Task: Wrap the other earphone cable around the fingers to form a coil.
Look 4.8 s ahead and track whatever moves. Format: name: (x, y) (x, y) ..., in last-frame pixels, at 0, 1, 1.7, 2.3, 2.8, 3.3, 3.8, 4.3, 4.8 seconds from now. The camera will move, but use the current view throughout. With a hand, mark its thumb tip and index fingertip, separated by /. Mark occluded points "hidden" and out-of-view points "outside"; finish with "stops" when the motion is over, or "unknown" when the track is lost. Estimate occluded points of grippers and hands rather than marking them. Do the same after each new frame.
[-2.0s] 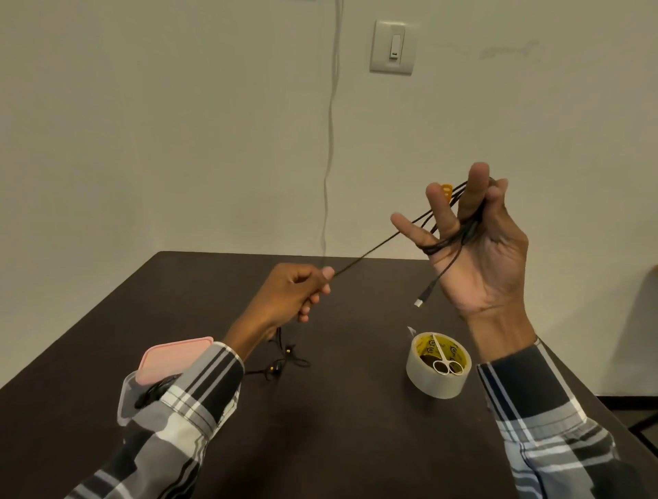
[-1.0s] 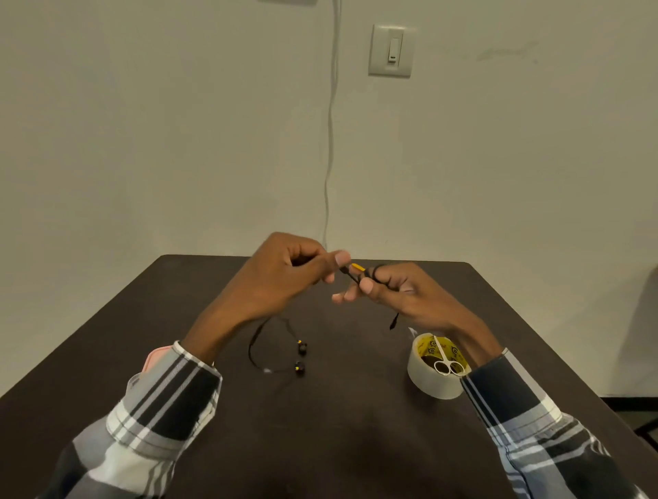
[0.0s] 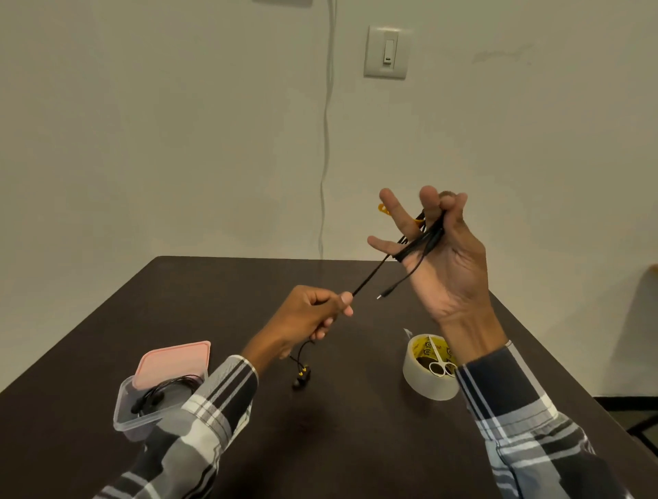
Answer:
black earphones with yellow strap: (419, 241) (338, 295) (352, 296) (365, 292) (363, 288) (362, 291) (362, 295) (347, 288) (325, 284)
left hand: (351, 292)/(351, 313) (329, 242)/(316, 269) (346, 302)/(357, 311) (352, 320)/(367, 310) (322, 292)/(374, 309) (346, 280)/(380, 300) (351, 297)/(365, 305) (322, 271)/(337, 289) (297, 250)/(310, 273)
right hand: (450, 198)/(433, 205) (333, 303)/(320, 320) (348, 275)/(347, 294) (363, 258)/(354, 277) (365, 255)/(361, 274) (359, 258)/(359, 277) (367, 261)/(366, 279) (368, 267)/(355, 281) (344, 290)/(327, 286)

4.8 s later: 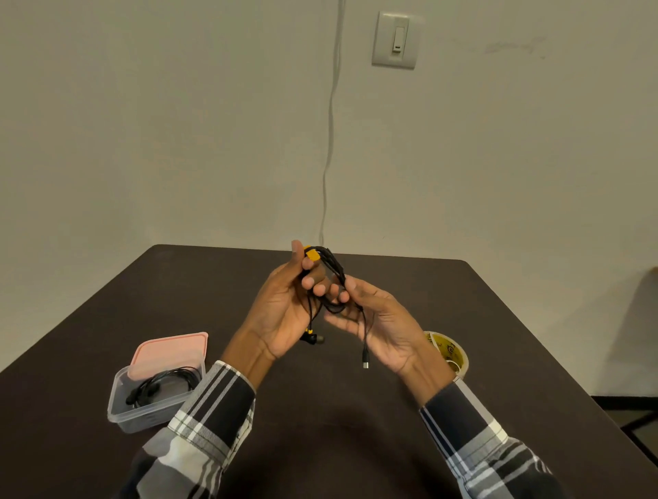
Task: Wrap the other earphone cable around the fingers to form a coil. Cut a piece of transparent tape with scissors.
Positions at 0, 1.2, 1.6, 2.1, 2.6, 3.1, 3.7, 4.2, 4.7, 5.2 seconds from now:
black earphones with yellow strap: (327, 278) (330, 302) (350, 301) (354, 305) (357, 298) (358, 281) (335, 272) (351, 286) (327, 288) (312, 282)
roll of transparent tape: (444, 358) (444, 358) (444, 358) (444, 358) (444, 358) (444, 358) (444, 358) (435, 364) (391, 335) (373, 335)
small metal scissors: (441, 364) (441, 364) (434, 349) (433, 352) (427, 341) (407, 338) (410, 317) (416, 345) (421, 332) (407, 336)
left hand: (300, 242)/(313, 267) (359, 289)/(357, 254) (385, 310)/(365, 254) (382, 321)/(368, 261) (398, 320)/(377, 253) (398, 311)/(374, 237) (387, 289)/(344, 247) (387, 307)/(366, 248) (347, 286)/(353, 282) (345, 273)/(330, 263)
right hand: (346, 285)/(329, 280) (430, 314)/(433, 319) (427, 355)/(435, 344) (429, 352)/(440, 349) (414, 320)/(432, 338) (382, 322)/(398, 333) (404, 322)/(399, 313) (408, 368)/(421, 364) (401, 350)/(402, 345) (390, 352)/(387, 345)

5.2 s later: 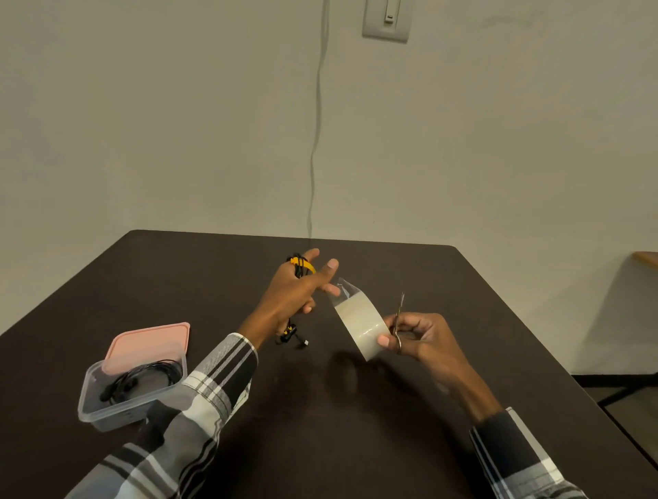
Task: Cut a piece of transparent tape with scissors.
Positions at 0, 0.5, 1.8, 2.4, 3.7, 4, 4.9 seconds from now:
black earphones with yellow strap: (299, 269) (301, 263) (301, 267) (301, 265) (340, 249) stops
roll of transparent tape: (363, 324) (355, 330) (355, 332) (357, 337) (354, 344) (352, 345) (344, 346)
left hand: (333, 258)/(318, 248) (337, 263)/(321, 244) (342, 292)/(329, 298) (329, 298)/(321, 271) (358, 285)/(363, 269) (360, 286)/(362, 271) (357, 284)/(364, 265)
right hand: (380, 340)/(377, 333) (372, 344)/(368, 334) (373, 346)/(368, 335) (370, 340)/(367, 336) (381, 330)/(397, 318) (397, 342)/(410, 324) (384, 344)/(394, 326)

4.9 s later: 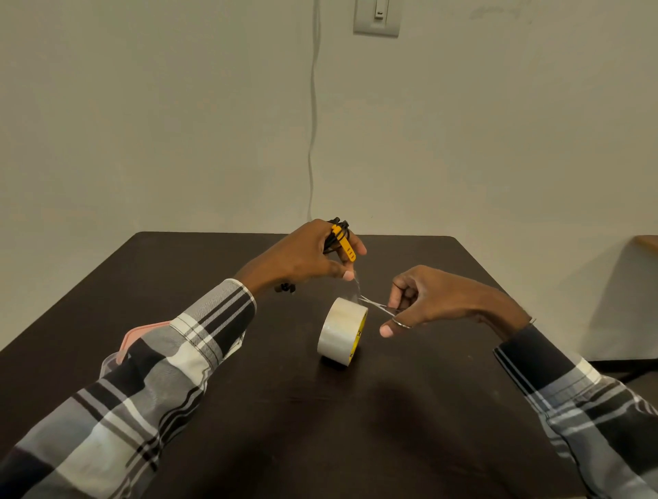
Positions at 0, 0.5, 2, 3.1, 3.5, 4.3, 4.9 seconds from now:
black earphones with yellow strap: (337, 237) (339, 236) (342, 238) (310, 268) (308, 270) (327, 284) (318, 276)
roll of transparent tape: (342, 331) (340, 332) (338, 337) (351, 322) (367, 315) (396, 326) (397, 327)
small metal scissors: (383, 309) (383, 303) (380, 302) (394, 303) (408, 287) (401, 313) (393, 322)
piece of transparent tape: hidden hidden hidden (337, 281) (337, 283) (354, 299) (359, 287)
left hand: (354, 274)/(361, 256) (356, 272)/(362, 253) (362, 273)/(365, 259) (359, 322)/(329, 254) (363, 301)/(326, 261) (376, 305)/(351, 279) (342, 282)/(338, 263)
right hand: (381, 329)/(392, 313) (382, 323)/(392, 305) (384, 324)/(391, 306) (394, 324)/(402, 310) (399, 313)/(418, 298) (392, 328)/(406, 323) (396, 330)/(399, 327)

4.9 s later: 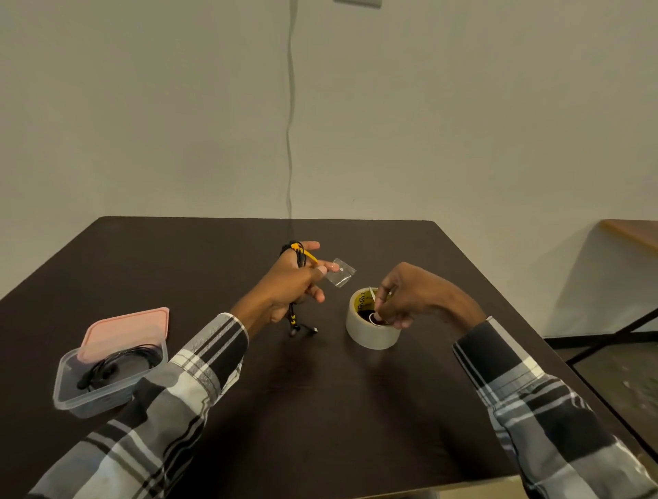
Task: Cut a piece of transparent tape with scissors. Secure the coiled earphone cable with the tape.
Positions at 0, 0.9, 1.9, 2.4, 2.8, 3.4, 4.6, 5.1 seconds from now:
black earphones with yellow strap: (297, 261) (272, 258) (282, 249) (283, 242) (285, 233) (306, 232) (331, 230) (325, 212)
piece of transparent tape: (340, 273) (327, 256) (323, 244) (316, 235) (321, 217) (342, 198) (351, 172) (364, 168)
left hand: (322, 268)/(319, 248) (298, 257)/(304, 234) (312, 230)/(344, 233) (296, 220)/(326, 222) (288, 218)/(296, 229) (294, 232)/(305, 228) (312, 199)/(332, 196) (298, 187)/(305, 204)
right hand: (378, 315)/(380, 312) (330, 258)/(337, 248) (333, 229)/(301, 232) (303, 258)/(314, 219) (307, 243)/(331, 207) (324, 222)/(355, 187) (330, 209)/(359, 150) (345, 207)/(374, 154)

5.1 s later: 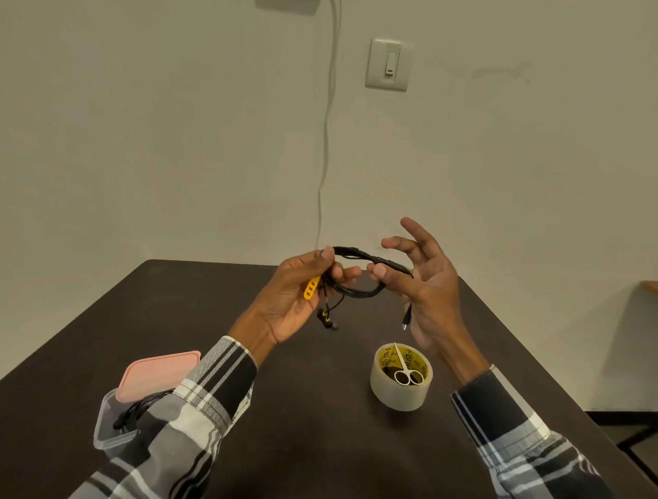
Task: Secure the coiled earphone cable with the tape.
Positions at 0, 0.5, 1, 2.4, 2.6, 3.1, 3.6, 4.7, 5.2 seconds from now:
black earphones with yellow strap: (356, 273) (357, 273) (359, 274) (365, 272) (362, 274) (369, 270) (369, 272) (371, 282) (370, 283)
piece of transparent tape: (393, 234) (400, 243) (416, 237) (379, 256) (381, 261) (387, 253) (387, 262) (391, 265) (381, 263)
left hand: (333, 250)/(339, 265) (345, 247)/(353, 263) (357, 240)/(364, 265) (367, 251)/(374, 255) (368, 250)/(375, 256) (369, 246)/(376, 254) (370, 254)/(374, 256) (380, 264)/(381, 262) (375, 261)/(378, 260)
right hand: (375, 269)/(402, 221) (379, 278)/(407, 235) (415, 247)/(429, 224) (356, 271)/(390, 231) (366, 265)/(379, 233) (388, 269)/(386, 240) (379, 263)/(384, 246) (385, 273)/(386, 257) (384, 264)/(385, 255)

